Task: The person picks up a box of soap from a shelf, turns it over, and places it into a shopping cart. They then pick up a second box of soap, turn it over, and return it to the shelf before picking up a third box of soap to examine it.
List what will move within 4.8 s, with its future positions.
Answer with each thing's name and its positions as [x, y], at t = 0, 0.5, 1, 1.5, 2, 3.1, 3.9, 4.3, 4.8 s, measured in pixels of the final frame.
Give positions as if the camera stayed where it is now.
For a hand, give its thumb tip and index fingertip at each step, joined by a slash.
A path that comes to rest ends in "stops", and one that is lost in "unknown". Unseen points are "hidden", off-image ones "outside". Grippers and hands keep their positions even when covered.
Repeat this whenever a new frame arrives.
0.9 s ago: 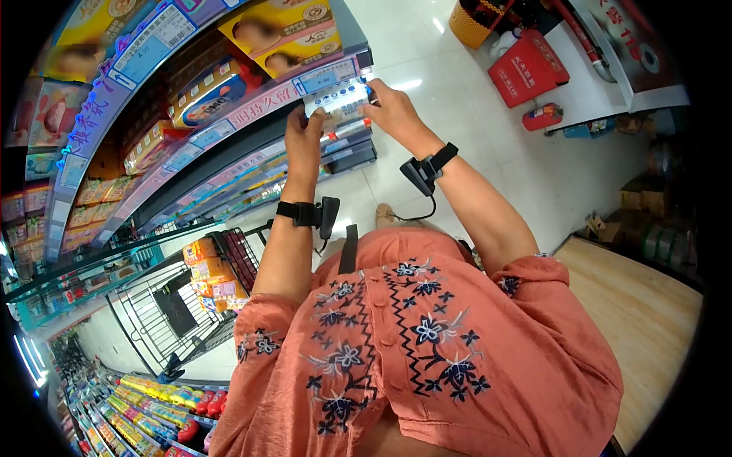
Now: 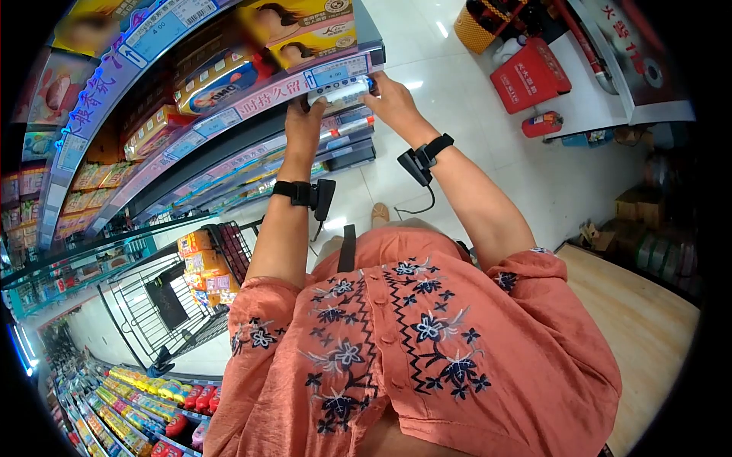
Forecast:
white and blue soap box: hidden hidden [237, 312] [237, 312] [245, 309] [188, 283] [224, 230] [246, 206] [265, 201]
left hand: [324, 100]/[317, 92] [323, 101]/[313, 95] [241, 194]/[228, 189] [237, 318]/[220, 311] [247, 319]/[237, 306] [181, 306]/[185, 288] [196, 247]/[202, 229] [210, 224]/[223, 218] [228, 211]/[243, 198]
right hand: [366, 97]/[370, 79] [367, 98]/[371, 81] [349, 121]/[348, 111] [235, 262]/[234, 254] [222, 294]/[225, 287] [180, 274]/[187, 259] [230, 212]/[238, 214] [259, 187]/[263, 202] [277, 190]/[283, 178]

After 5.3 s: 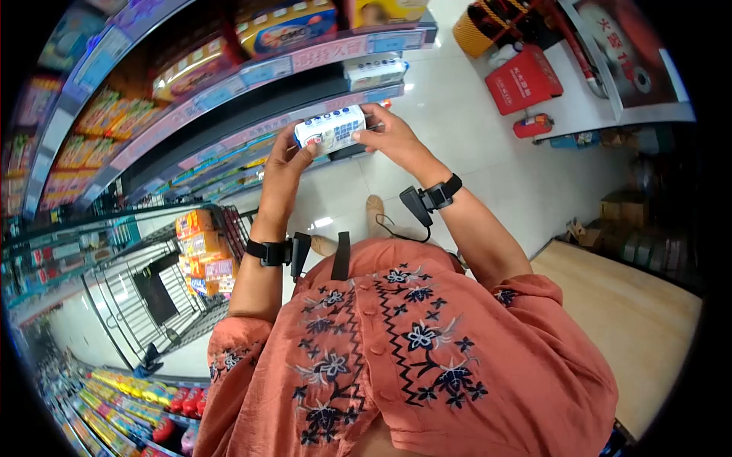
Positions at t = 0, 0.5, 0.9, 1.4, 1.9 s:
white and blue soap box: [331, 130] [383, 95] [384, 82] [380, 74] [378, 72]
left hand: [315, 145]/[302, 122] [372, 104]/[355, 91] [371, 93]/[351, 84] [369, 82]/[360, 79] [365, 78]/[349, 71]
right hand: [356, 133]/[355, 112] [405, 104]/[409, 83] [404, 91]/[407, 72] [405, 83]/[404, 67] [400, 77]/[402, 62]

